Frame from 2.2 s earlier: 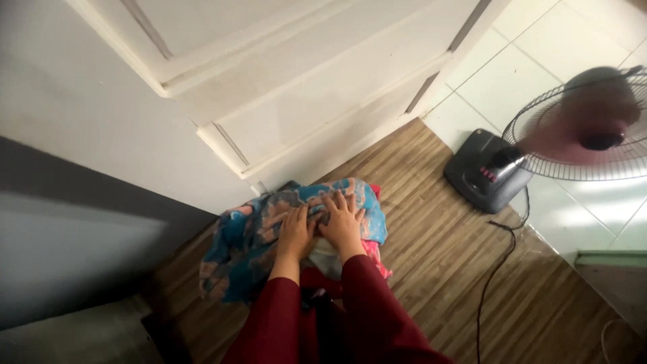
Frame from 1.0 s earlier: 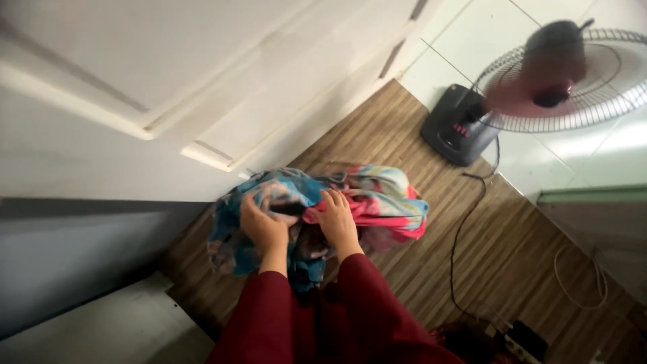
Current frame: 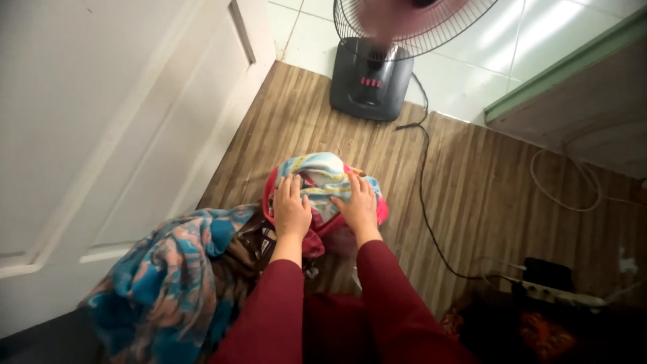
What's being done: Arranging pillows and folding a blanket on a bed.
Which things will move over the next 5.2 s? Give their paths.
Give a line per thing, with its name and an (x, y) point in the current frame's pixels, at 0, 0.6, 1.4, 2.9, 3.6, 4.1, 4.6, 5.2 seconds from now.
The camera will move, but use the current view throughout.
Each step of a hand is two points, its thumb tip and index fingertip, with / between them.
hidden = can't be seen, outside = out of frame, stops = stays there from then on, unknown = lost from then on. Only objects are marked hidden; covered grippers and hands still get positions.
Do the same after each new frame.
pink cartoon-print blanket: (323, 200) (334, 213) (546, 313) hidden hidden hidden hidden hidden
left hand: (306, 196)/(297, 175) (318, 201)/(307, 178) (579, 287)/(537, 179) unknown
right hand: (332, 198)/(351, 170) (337, 211)/(347, 194) outside unknown

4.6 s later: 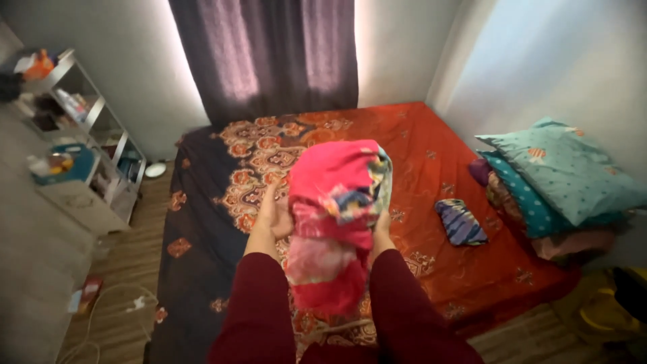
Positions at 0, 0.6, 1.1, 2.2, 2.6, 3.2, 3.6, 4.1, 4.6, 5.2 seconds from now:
pink cartoon-print blanket: (334, 217) (332, 203) (317, 191) (328, 190) (330, 186) (332, 192) (332, 188) (332, 197) (337, 190) (329, 198)
left hand: (285, 180)/(310, 186) (310, 164)/(313, 162) (307, 145)/(305, 148) (323, 151)/(315, 135) (316, 150)/(306, 141) (307, 142)/(302, 140) (305, 130)/(308, 129) (311, 136)/(316, 136) (327, 146)/(333, 145) (294, 130)/(299, 135)
right hand: (380, 198)/(368, 196) (380, 178)/(369, 181) (322, 186)/(331, 144) (347, 169)/(345, 139) (393, 156)/(392, 147) (397, 154)/(405, 148) (391, 141)/(383, 153) (387, 135)/(386, 132) (357, 128)/(348, 129) (349, 169)/(338, 153)

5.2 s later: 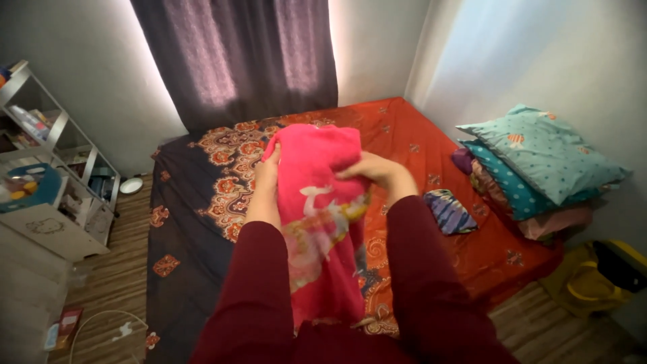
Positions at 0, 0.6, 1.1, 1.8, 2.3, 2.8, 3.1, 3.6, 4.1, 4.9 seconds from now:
pink cartoon-print blanket: (320, 207) (327, 205) (327, 203) (330, 211) (352, 201) (396, 199) (436, 178) (455, 212) (490, 177) (499, 146)
left hand: (278, 140)/(283, 145) (301, 171)/(309, 174) (303, 174)/(308, 159) (288, 156)/(309, 164) (258, 228)/(288, 232) unknown
right hand: (339, 177)/(326, 161) (358, 142)/(354, 144) (378, 164)/(347, 174) (358, 182)/(344, 191) (387, 179)/(369, 186) (431, 178)/(412, 182) (469, 168)/(452, 172) (495, 197)/(481, 204) (539, 167)/(525, 169) (536, 135)/(522, 138)

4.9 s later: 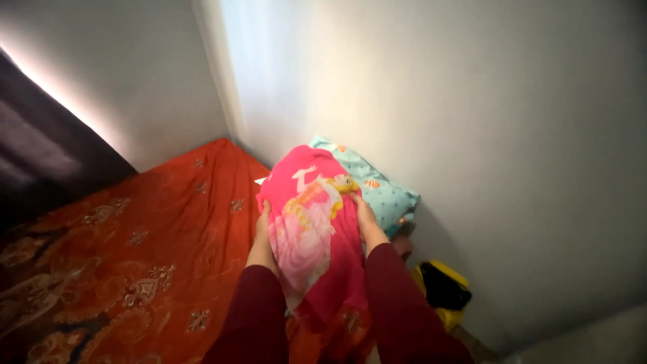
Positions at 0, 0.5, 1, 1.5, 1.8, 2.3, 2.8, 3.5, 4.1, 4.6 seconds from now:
pink cartoon-print blanket: (311, 227) (353, 191) (361, 134) (374, 169) (381, 164) (397, 152) (393, 160) (399, 135) stops
left hand: (265, 201)/(282, 205) (285, 202)/(298, 202) (287, 153)/(294, 159) (316, 189)/(314, 199) (324, 193)/(317, 199) (357, 187)/(344, 181) (361, 200)/(349, 188) (347, 169)/(337, 163) (324, 188)/(310, 180) (296, 208)/(280, 203)
right hand: (352, 194)/(340, 197) (345, 179)/(334, 187) (348, 128)/(337, 135) (366, 171)/(361, 179) (369, 171)/(369, 169) (364, 189)/(362, 172) (369, 196)/(365, 181) (355, 163)/(354, 151) (335, 176)/(331, 164) (307, 197)/(300, 182)

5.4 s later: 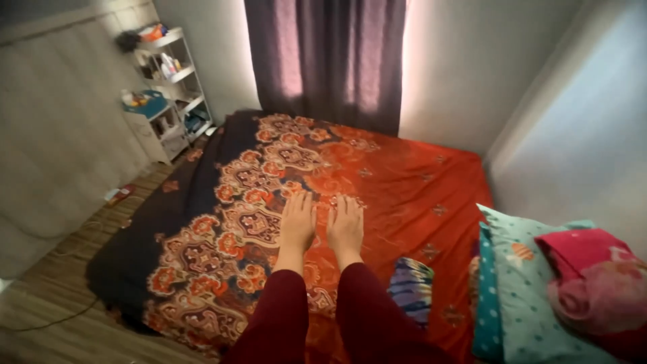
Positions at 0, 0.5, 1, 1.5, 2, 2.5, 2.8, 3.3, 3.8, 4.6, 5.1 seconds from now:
left hand: (317, 207)/(310, 192) (288, 208)/(278, 195) (241, 198)/(230, 183) (173, 188)/(160, 175) (86, 195)/(69, 185) outside outside outside outside outside outside
right hand: (331, 208)/(340, 193) (305, 205)/(312, 186) (257, 188)/(261, 172) (187, 179)/(191, 161) (106, 183)/(105, 162) outside outside outside outside outside outside

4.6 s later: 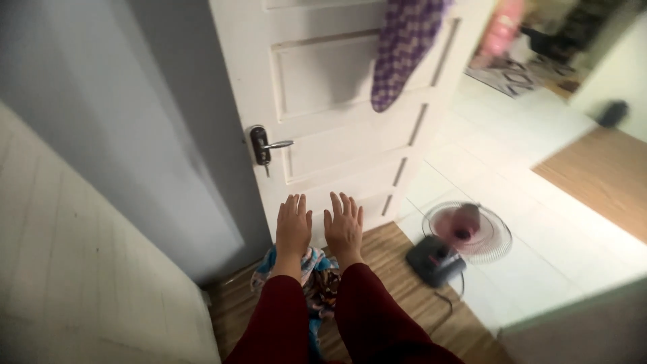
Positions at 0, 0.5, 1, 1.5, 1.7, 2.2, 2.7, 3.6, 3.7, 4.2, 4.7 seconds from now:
blue and peach patterned blanket: (271, 268) (271, 268) (271, 268) (271, 268) (271, 268) (271, 268) (271, 268) (271, 268) (271, 268) (271, 268) (279, 251)
left hand: (311, 211)/(303, 195) (323, 199)/(311, 187) (328, 198)/(316, 188) (330, 195)/(316, 186) (333, 193)/(319, 186) (330, 198)/(315, 195) (296, 202)/(280, 199) (263, 208)/(251, 204) (264, 214)/(254, 209) (274, 234)/(265, 229) (275, 245)/(267, 237)
right hand: (327, 211)/(335, 192) (338, 192)/(340, 175) (344, 194)/(344, 177) (347, 187)/(344, 170) (350, 181)/(345, 165) (347, 186)/(338, 171) (315, 194)/(308, 179) (277, 204)/(274, 192) (275, 207)/(272, 194) (280, 222)/(278, 210) (282, 245)/(278, 222)

